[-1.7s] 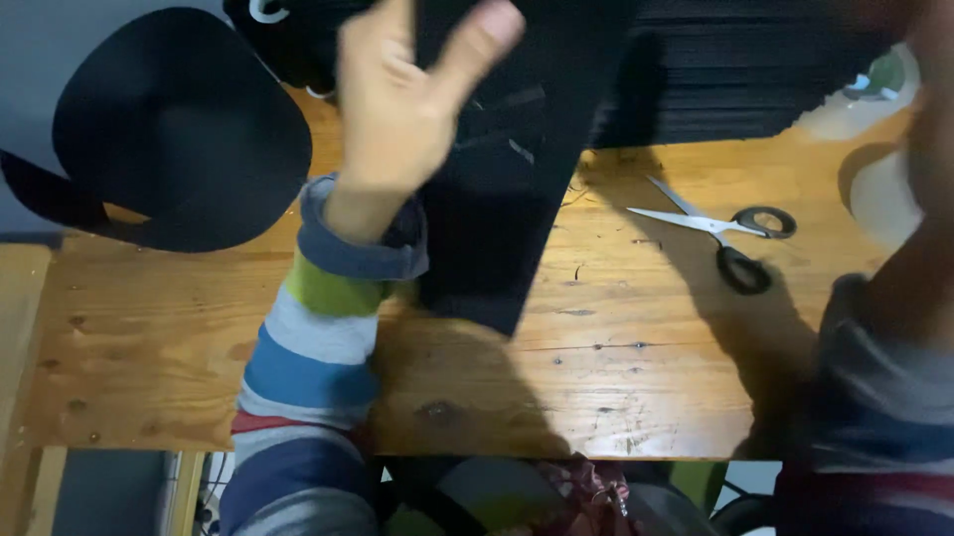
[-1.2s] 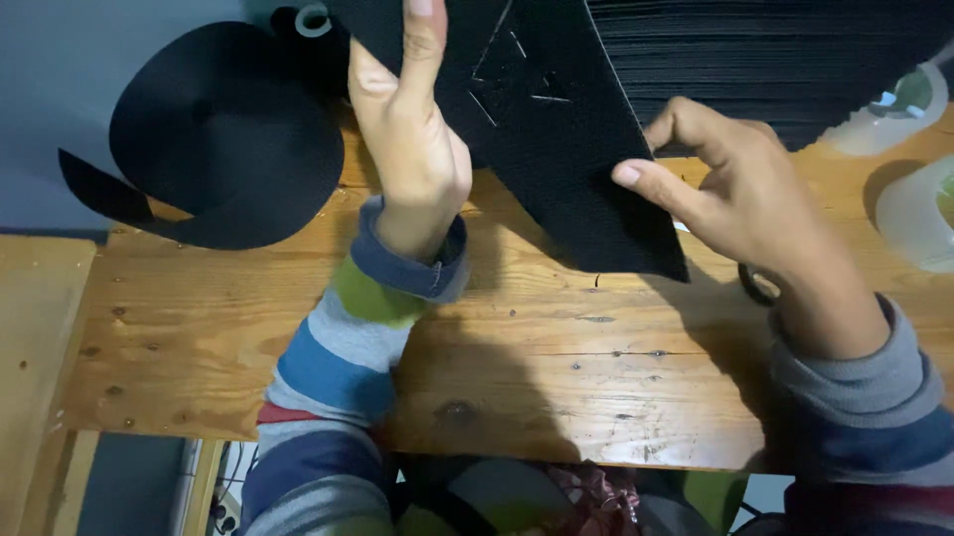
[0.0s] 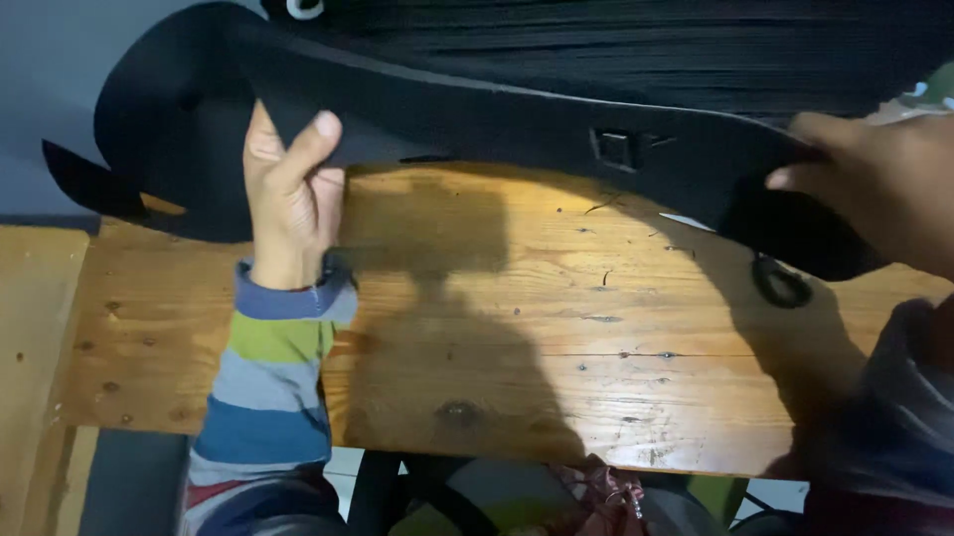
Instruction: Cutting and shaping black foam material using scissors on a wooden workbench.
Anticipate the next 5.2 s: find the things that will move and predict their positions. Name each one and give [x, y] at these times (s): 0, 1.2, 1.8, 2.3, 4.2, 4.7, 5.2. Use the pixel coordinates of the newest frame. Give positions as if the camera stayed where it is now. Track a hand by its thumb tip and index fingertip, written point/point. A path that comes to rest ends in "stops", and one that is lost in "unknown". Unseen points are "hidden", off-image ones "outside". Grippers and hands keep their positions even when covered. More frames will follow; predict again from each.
black strip with logo cutout: [596, 146] [552, 196] [548, 223] [559, 202] [547, 243] [541, 262] [486, 234]
plain black textured strip: [581, 95] [548, 158] [579, 175] [620, 153] hidden hidden [738, 493]
left hand: [334, 122]/[308, 75] [334, 164]/[341, 183] [336, 166]/[337, 187] [356, 172]/[341, 197] [352, 205]/[325, 215] [544, 287]/[555, 248] [624, 342]/[637, 305]
right hand: [782, 174]/[819, 161] [751, 231]/[782, 215] [782, 257]/[809, 283] [816, 212]/[821, 198] unknown

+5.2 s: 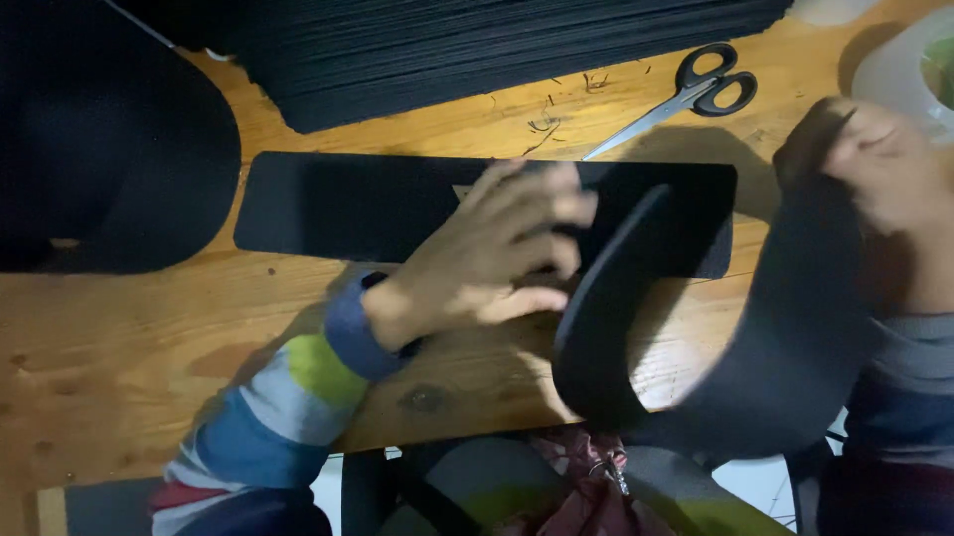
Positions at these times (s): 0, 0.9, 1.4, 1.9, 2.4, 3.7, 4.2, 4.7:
black-handled scissors: [678, 101] [678, 101] [678, 101] [669, 106] [694, 100] [652, 107] [620, 146] [616, 181]
plain black textured strip: [715, 417] [613, 333] [578, 378] [588, 374] [582, 339] [579, 340] [570, 332] [564, 329]
left hand: [566, 305]/[576, 260] [517, 284]/[549, 250] [544, 205]/[534, 180] [525, 198]/[512, 197] [508, 180]/[507, 159] [502, 173]/[497, 145] [496, 178]/[497, 155] [489, 170]/[489, 135]
right hand: [832, 151]/[846, 167] [647, 96]/[647, 46] [572, 153]/[560, 103] [715, 95]/[708, 64] [726, 96]/[727, 77] [618, 178]/[628, 148] [620, 205]/[618, 183] [615, 246]/[623, 204]

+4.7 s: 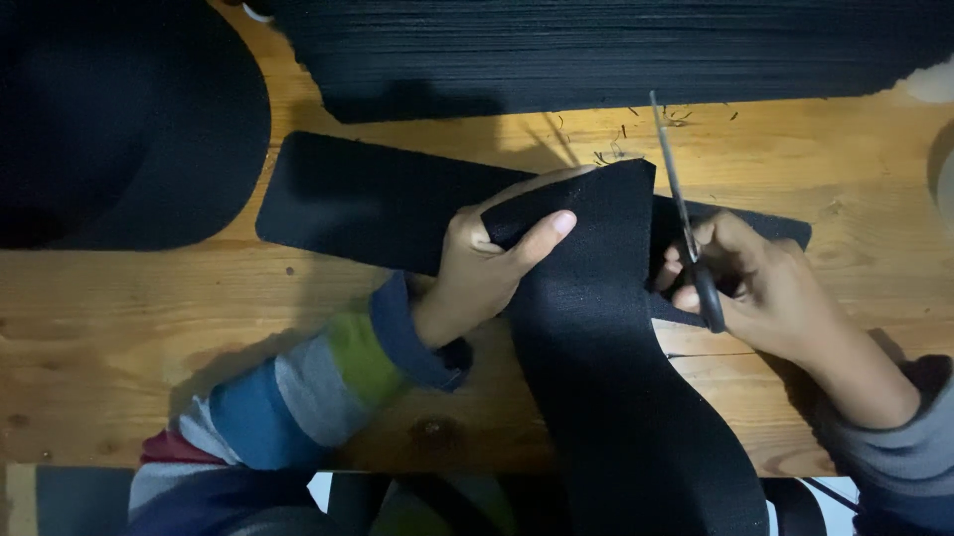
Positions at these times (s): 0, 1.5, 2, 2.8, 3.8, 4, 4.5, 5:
right hand: [672, 305]/[687, 259] [665, 308]/[703, 268] [667, 306]/[697, 271] [681, 306]/[705, 275] [672, 304]/[703, 267] [670, 306]/[715, 267] stops

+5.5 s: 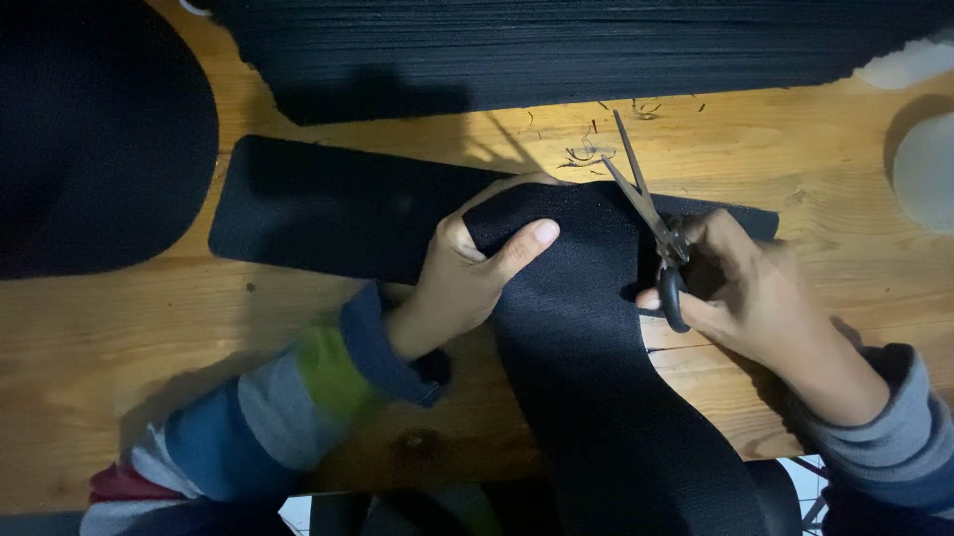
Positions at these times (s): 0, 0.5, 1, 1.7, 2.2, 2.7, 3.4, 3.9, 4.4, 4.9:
black-handled scissors: [660, 232] [661, 231] [661, 234] [739, 183] [693, 200] [666, 220] [661, 226] [663, 223] [663, 224] [655, 228]
right hand: [644, 308]/[691, 259] [645, 308]/[690, 259] [646, 307]/[695, 268] [690, 246]/[726, 227] [664, 264]/[694, 237] [652, 290]/[688, 250] [650, 299]/[690, 243] [651, 298]/[691, 248] [650, 298]/[686, 248] [647, 293]/[669, 260]

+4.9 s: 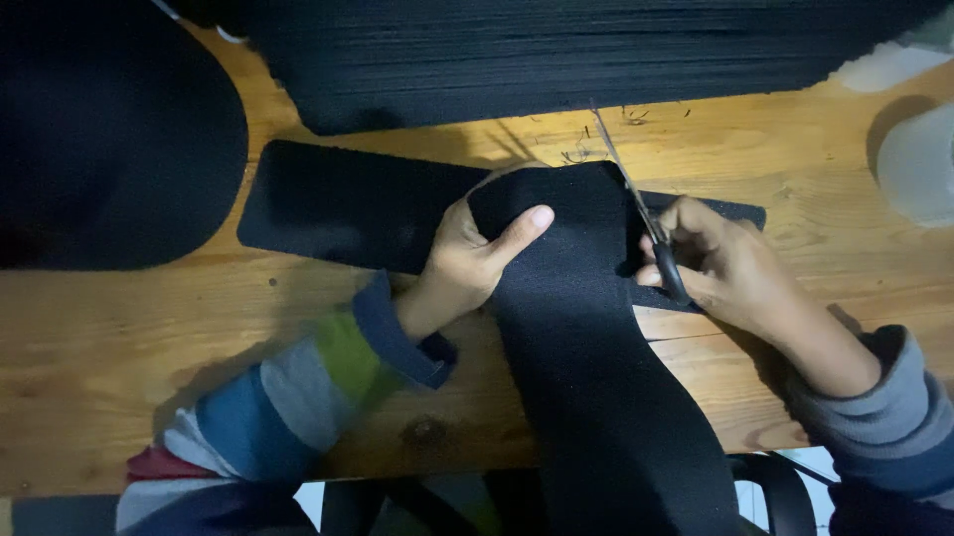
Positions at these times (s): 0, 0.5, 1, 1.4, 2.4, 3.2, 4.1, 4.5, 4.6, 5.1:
black-handled scissors: [647, 220] [654, 211] [673, 229] [760, 199] [771, 229] [692, 220] [683, 221] stops
plain black textured strip: [614, 409] [618, 447] [640, 471] [812, 526] [769, 461] [749, 409] [730, 395] stops
left hand: [544, 211]/[544, 170] [568, 217]/[549, 199] [601, 228]/[593, 135] [646, 293]/[714, 173] [648, 235]/[641, 201] [639, 197]/[653, 171] [641, 211]/[664, 193] [642, 213]/[668, 204] stops
right hand: [642, 281]/[661, 251] [663, 280]/[661, 265] [633, 294]/[656, 235] [690, 298]/[682, 250] [668, 293]/[697, 237] [685, 268]/[705, 251] [682, 274]/[709, 248] stops

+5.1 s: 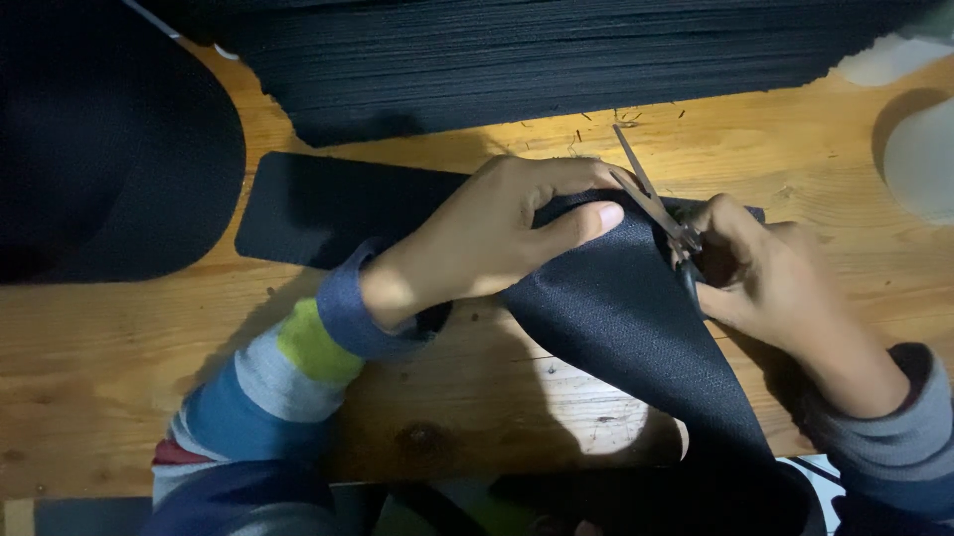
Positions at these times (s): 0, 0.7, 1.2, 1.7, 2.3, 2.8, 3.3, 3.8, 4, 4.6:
black-handled scissors: [671, 226] [671, 226] [666, 229] [660, 224] [660, 220] [662, 224] [662, 224] [672, 233] [740, 189] [705, 210]
plain black textured strip: [708, 399] [707, 397] [707, 398] [719, 401] [714, 397] [713, 398] [713, 400] [716, 401] [717, 403] [725, 410]
left hand: [617, 214]/[646, 211] [619, 215]/[649, 212] [612, 217]/[641, 205] [606, 211]/[636, 199] [610, 205]/[629, 216] [608, 205]/[628, 210] [608, 204]/[631, 205] [613, 206]/[623, 211] [613, 207]/[620, 207] [618, 199]/[616, 208]
right hand: [670, 280]/[699, 248] [672, 282]/[701, 254] [668, 282]/[694, 252] [665, 274]/[690, 252] [664, 276]/[695, 247] [663, 275]/[696, 255] [664, 275]/[694, 255] [670, 270]/[701, 266] [692, 249]/[738, 227] [684, 245]/[706, 226]

